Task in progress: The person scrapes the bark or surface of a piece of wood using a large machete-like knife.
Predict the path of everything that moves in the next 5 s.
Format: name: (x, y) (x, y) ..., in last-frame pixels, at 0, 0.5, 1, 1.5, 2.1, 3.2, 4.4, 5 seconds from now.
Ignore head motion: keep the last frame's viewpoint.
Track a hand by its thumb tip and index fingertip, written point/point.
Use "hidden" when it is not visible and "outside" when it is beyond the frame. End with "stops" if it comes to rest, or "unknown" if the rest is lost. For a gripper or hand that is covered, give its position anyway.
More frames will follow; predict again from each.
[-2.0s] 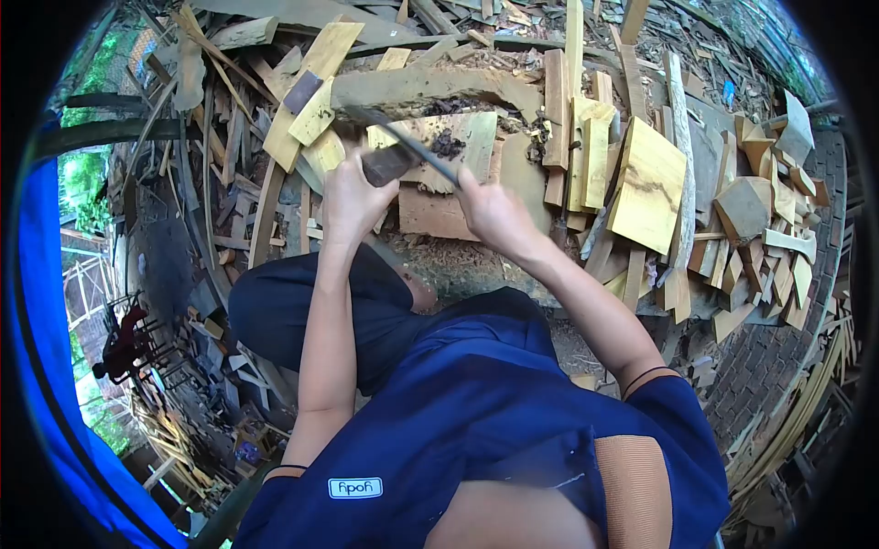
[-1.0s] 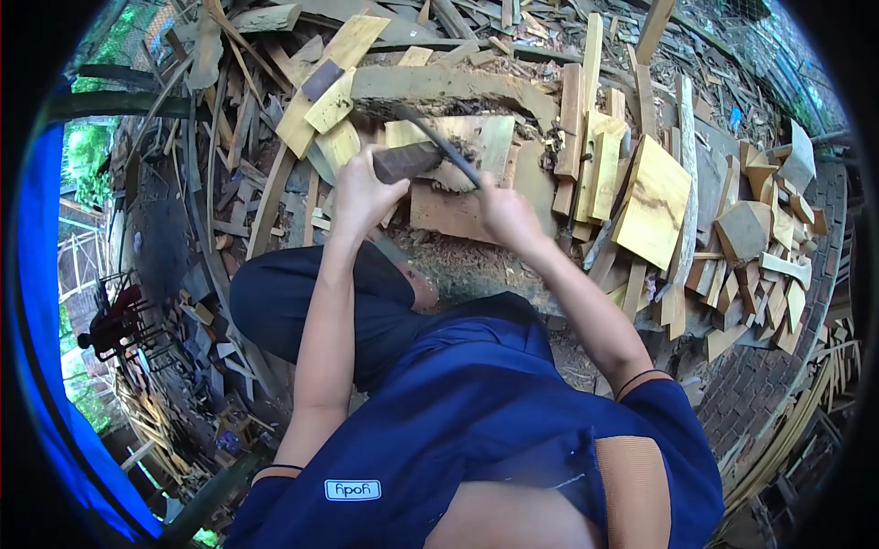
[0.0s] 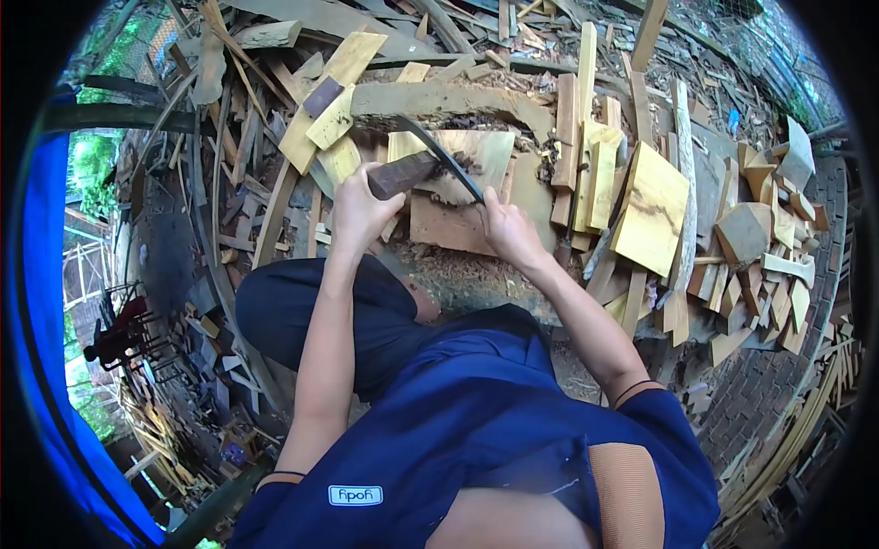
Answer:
long hooked machete: (455, 169) (442, 169) (450, 136) (463, 150) (511, 118) (541, 130) (484, 223) (462, 203)
dark brown wood block: (404, 173) (400, 171) (411, 165) (397, 164) (406, 133) (415, 171) (413, 203) (421, 201)
pale wooden board with ragged edge: (461, 159) (461, 159) (461, 159) (461, 159) (456, 162) (468, 200) (480, 199) (480, 199)
left hand: (398, 190)/(380, 163) (403, 188)/(384, 162) (417, 177)/(395, 152) (402, 176)/(380, 156) (397, 140)/(387, 133) (400, 181)/(395, 170) (421, 212)/(392, 190) (424, 216)/(394, 192)
right hand: (480, 207)/(489, 199) (475, 212)/(478, 197) (473, 194)/(480, 182) (486, 206)/(498, 199) (515, 156)/(529, 136) (521, 165)/(534, 146) (512, 284)/(528, 269) (487, 274)/(503, 260)

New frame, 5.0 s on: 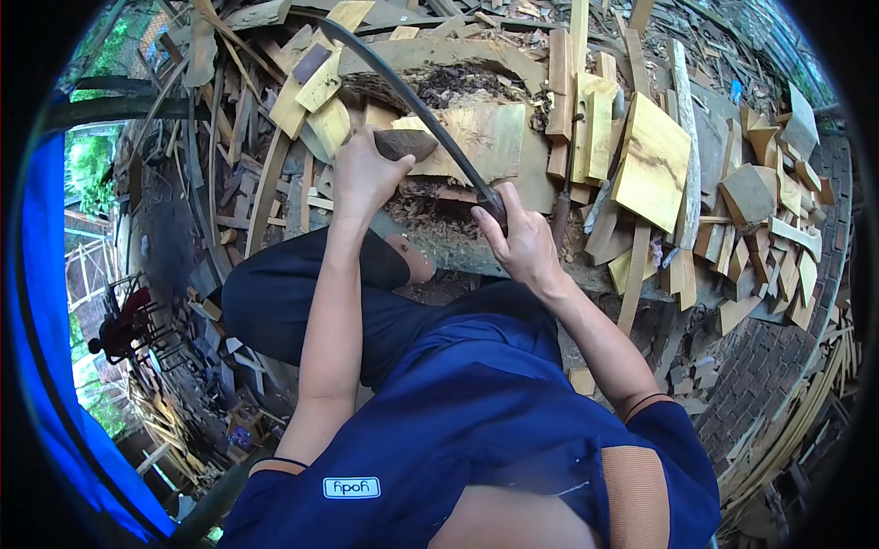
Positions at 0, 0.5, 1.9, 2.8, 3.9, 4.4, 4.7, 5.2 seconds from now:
long hooked machete: (446, 141) (459, 141) (454, 146) (447, 156) (436, 116) (444, 100) (447, 134) (445, 125)
left hand: (408, 158)/(378, 137) (412, 158)/(387, 135) (404, 173)/(381, 147) (377, 130)/(373, 129) (381, 127)/(381, 123) (377, 116)/(377, 113) (375, 110)/(376, 107) (368, 106)/(368, 102)
right hand: (475, 213)/(493, 201) (485, 205)/(497, 200) (478, 209)/(499, 197) (475, 201)/(488, 186) (474, 187)/(469, 138) (478, 177)/(476, 126) (484, 198)/(474, 157) (485, 187)/(476, 143)

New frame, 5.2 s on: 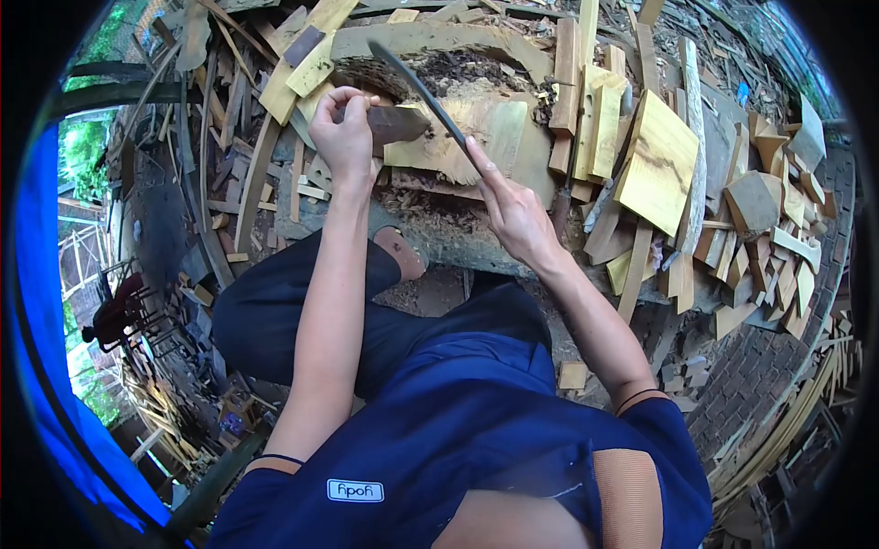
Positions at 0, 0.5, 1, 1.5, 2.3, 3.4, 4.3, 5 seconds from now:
long hooked machete: (442, 117) (439, 105) (436, 117) (443, 105) (447, 131) (437, 121) (447, 135) (458, 135)
left hand: (359, 94)/(359, 90) (348, 95)/(348, 91) (350, 91)/(350, 87) (351, 89)/(350, 84) (347, 99)/(348, 94) (355, 112)/(357, 109) (355, 112)/(355, 107) (339, 125)/(336, 122)
right hand: (483, 185)/(476, 137) (480, 186)/(472, 135) (480, 194)/(471, 145) (480, 186)/(476, 133) (484, 199)/(478, 157) (483, 193)/(474, 145) (484, 197)/(476, 154) (491, 197)/(487, 154)

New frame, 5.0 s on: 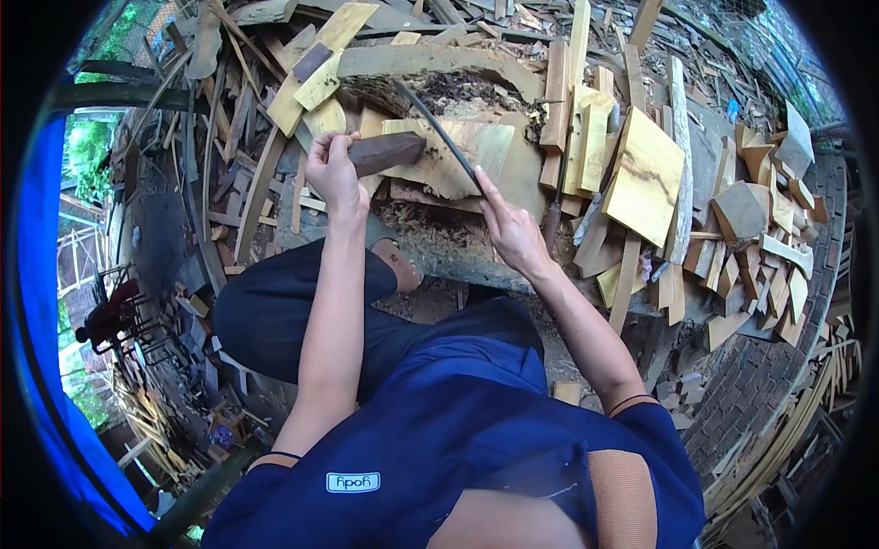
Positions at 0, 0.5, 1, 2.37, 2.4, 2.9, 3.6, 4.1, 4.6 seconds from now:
long hooked machete: (453, 148) (442, 143) (442, 150) (443, 119) (442, 121) (439, 119) (445, 150) stops
left hand: (344, 135)/(342, 132) (339, 128)/(335, 124) (353, 121)/(352, 116) (367, 135)/(364, 126) (367, 134)/(365, 126) (363, 133)/(363, 127) (358, 133)/(357, 129) (350, 135)/(353, 127) (379, 166)/(361, 140)
right hand: (483, 207)/(480, 166) (476, 209)/(474, 166) (478, 211)/(473, 170) (481, 200)/(475, 149) (478, 200)/(472, 149) (478, 196)/(475, 148) (484, 209)/(476, 168) stops

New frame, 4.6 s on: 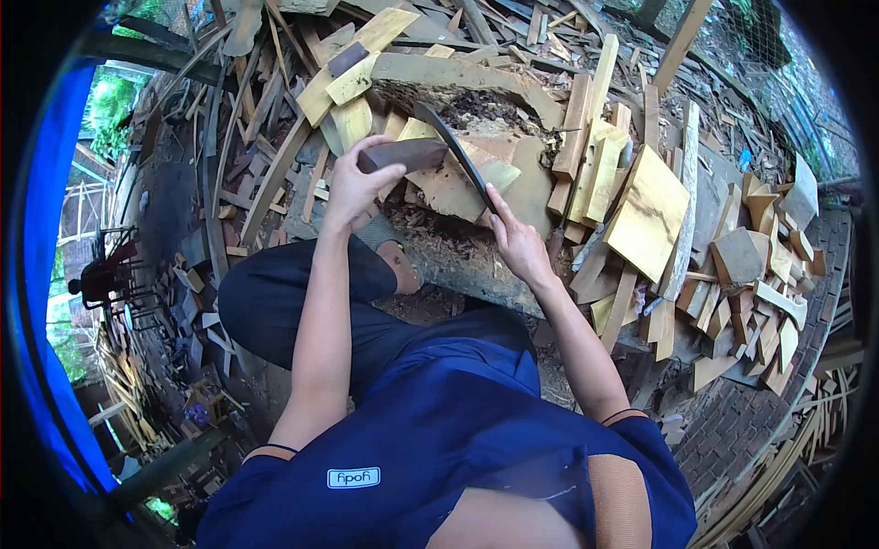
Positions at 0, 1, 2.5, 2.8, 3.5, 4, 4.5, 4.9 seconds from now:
long hooked machete: (466, 162) (445, 121) (466, 126) (465, 163) (460, 157) (472, 161) (478, 158) (474, 171)
left hand: (401, 167)/(387, 141) (407, 156)/(387, 142) (403, 148)/(388, 143) (413, 154)/(389, 142) (408, 150)/(386, 140) (396, 151)/(378, 145) (398, 148)/(375, 139) (396, 141)/(374, 138)
right hand: (493, 220)/(492, 184) (476, 203)/(474, 146) (493, 201)/(496, 152) (492, 222)/(490, 181) (486, 212)/(495, 161) (495, 220)/(498, 174) (497, 214)/(501, 171) (491, 221)/(494, 180)

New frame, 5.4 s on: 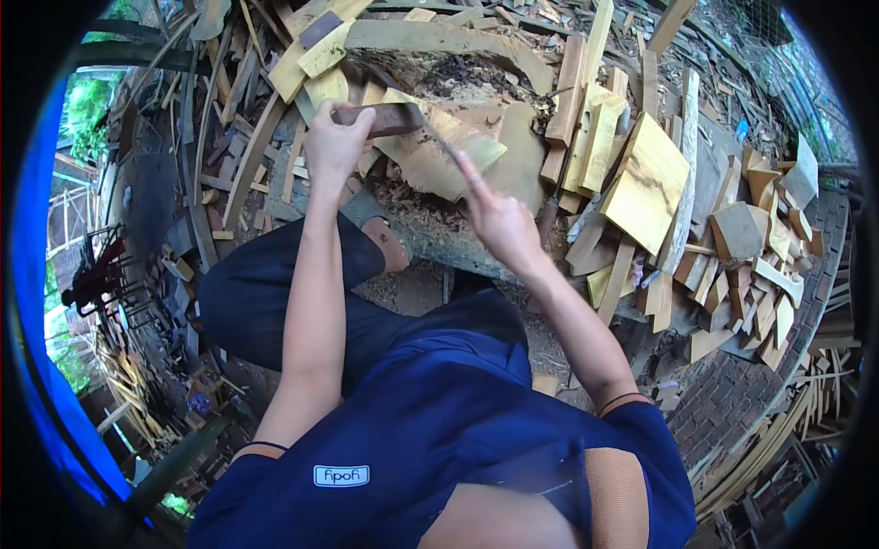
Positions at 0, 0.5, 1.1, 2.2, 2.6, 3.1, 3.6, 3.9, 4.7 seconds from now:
long hooked machete: (442, 143) (439, 116) (463, 136) (474, 138) (450, 136) (450, 138) (437, 130) (457, 142) (474, 138)
dark brown wood block: (382, 119) (387, 121) (387, 121) (403, 122) (400, 124) (400, 124) (389, 126) (370, 128) (390, 140)
left hand: (372, 111)/(353, 110) (383, 122)/(354, 111) (384, 131)/(355, 115) (399, 135)/(375, 104) (403, 138)/(378, 109) (404, 137)/(379, 110) (389, 138)/(363, 110) (364, 135)/(345, 125) (369, 151)/(367, 157)
right hand: (471, 190)/(472, 144) (470, 189)/(470, 136) (485, 193)/(489, 153) (492, 195)/(497, 153) (480, 200)/(478, 155) (482, 197)/(487, 151) (469, 199)/(469, 153) (482, 196)/(483, 155) (508, 193)/(504, 158)

